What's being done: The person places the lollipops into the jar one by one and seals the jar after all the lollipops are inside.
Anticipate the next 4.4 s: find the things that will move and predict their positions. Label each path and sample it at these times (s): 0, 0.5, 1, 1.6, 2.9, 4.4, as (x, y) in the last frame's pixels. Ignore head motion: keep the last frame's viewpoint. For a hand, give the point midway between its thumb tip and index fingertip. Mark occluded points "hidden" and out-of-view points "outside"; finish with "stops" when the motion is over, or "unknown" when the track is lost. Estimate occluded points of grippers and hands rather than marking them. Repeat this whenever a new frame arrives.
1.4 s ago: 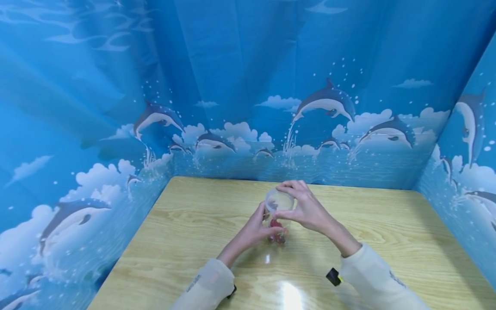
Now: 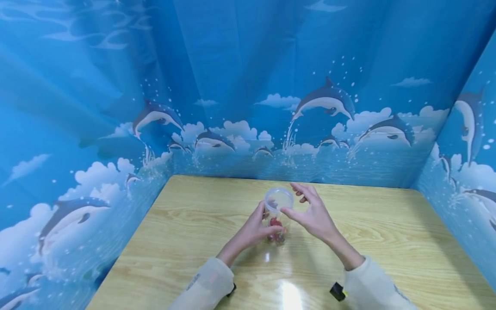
right hand: (285, 196) (280, 197) (282, 200) (286, 206) (279, 200) (277, 200)

